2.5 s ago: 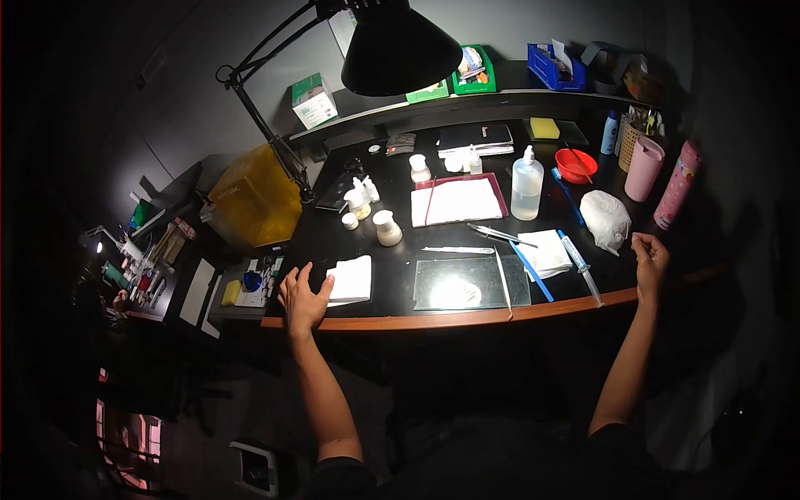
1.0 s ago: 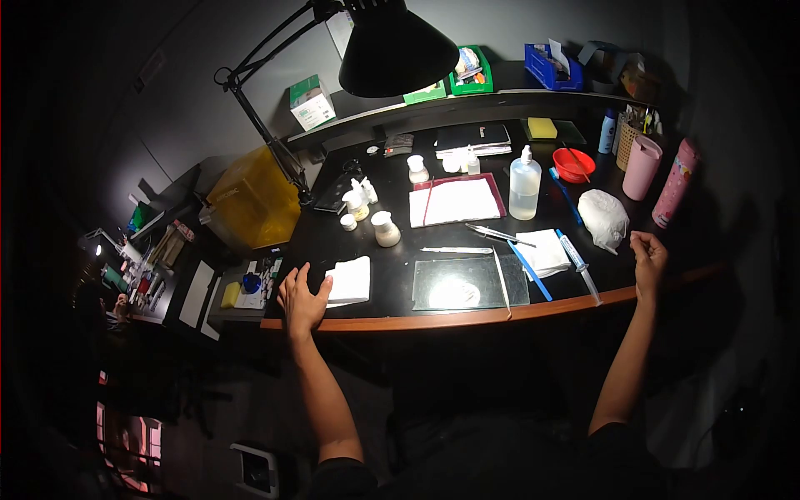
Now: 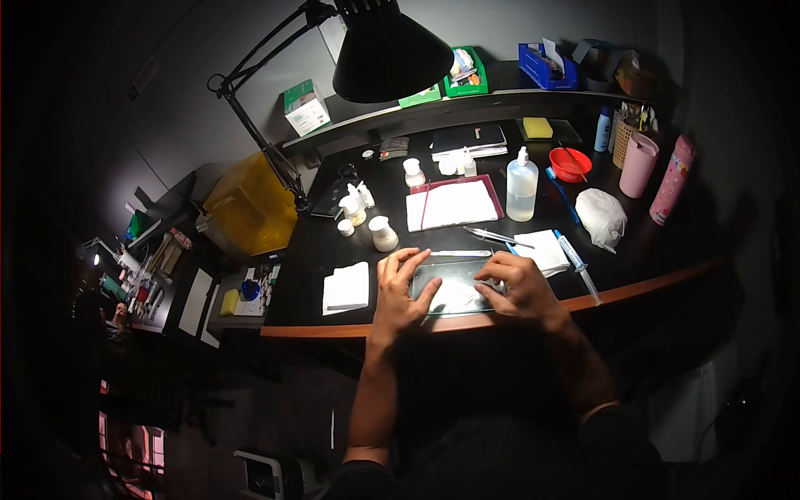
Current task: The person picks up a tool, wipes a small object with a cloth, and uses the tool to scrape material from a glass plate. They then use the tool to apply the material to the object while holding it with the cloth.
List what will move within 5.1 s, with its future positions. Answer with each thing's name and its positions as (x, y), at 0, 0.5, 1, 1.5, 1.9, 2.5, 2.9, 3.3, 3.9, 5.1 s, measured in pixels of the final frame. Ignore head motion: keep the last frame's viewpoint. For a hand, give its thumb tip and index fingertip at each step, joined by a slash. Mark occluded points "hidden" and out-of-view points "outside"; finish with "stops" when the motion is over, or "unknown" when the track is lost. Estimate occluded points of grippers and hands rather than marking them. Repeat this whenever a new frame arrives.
flat metal scalpel: (458, 252) (458, 252) (453, 253) (454, 254) (453, 247) (450, 216) (485, 255) (488, 305) stops
left hand: (434, 279)/(425, 255) (453, 316)/(435, 256) (454, 308)/(428, 254) (447, 305)/(427, 254) (437, 298)/(425, 255) (429, 291)/(419, 253) stops
right hand: (482, 284)/(483, 278) (467, 271)/(463, 256) (459, 253)/(462, 250) (458, 249)/(459, 248) (456, 247)/(460, 245) (457, 217)/(461, 213) (489, 263)/(489, 252) (493, 313)/(487, 298) (493, 307)/(487, 294) (488, 307)/(482, 295)

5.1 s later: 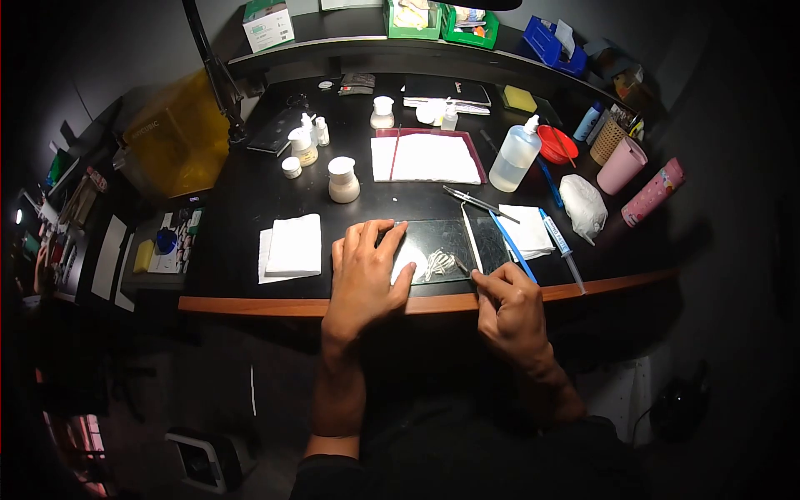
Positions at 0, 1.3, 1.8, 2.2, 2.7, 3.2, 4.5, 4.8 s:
flat metal scalpel: (478, 281) (469, 276) (459, 281) (466, 276) (472, 277) (377, 278) (475, 221) (474, 228)
right hand: (481, 290)/(475, 274) (476, 285)/(465, 269) (471, 287)/(459, 271) (478, 287)/(466, 269) (479, 287)/(472, 268) (383, 300)/(371, 277) (478, 237)/(477, 227) (470, 245)/(472, 240)

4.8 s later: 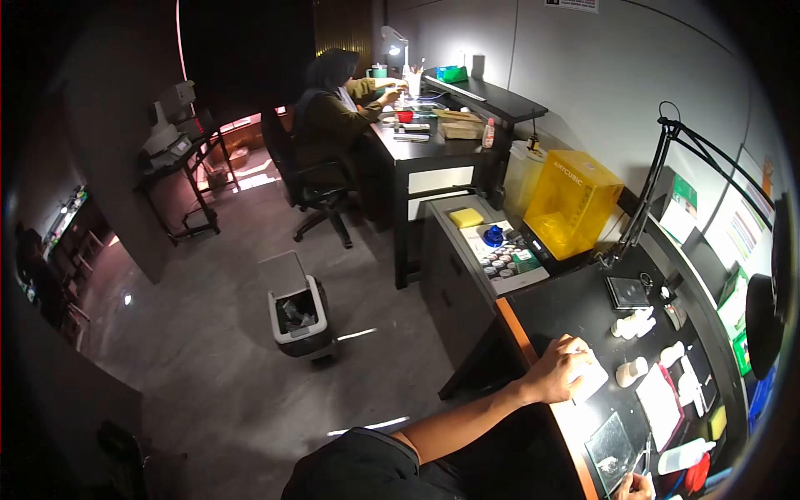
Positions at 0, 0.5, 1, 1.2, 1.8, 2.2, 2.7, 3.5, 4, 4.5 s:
flat metal scalpel: (632, 469) (624, 489) (619, 484) stops
left hand: (581, 375)/(589, 363) (518, 431)/(517, 433) (374, 463)/(367, 463) (397, 460)/(392, 461) (398, 461)/(394, 461) (382, 465)/(379, 466) (506, 481)/(507, 477) (605, 416)/(614, 416) (611, 414)/(611, 419) (655, 423)/(657, 422)
right hand: (626, 473)/(628, 472) (635, 494)/(639, 490) outside outside outside outside outside unknown

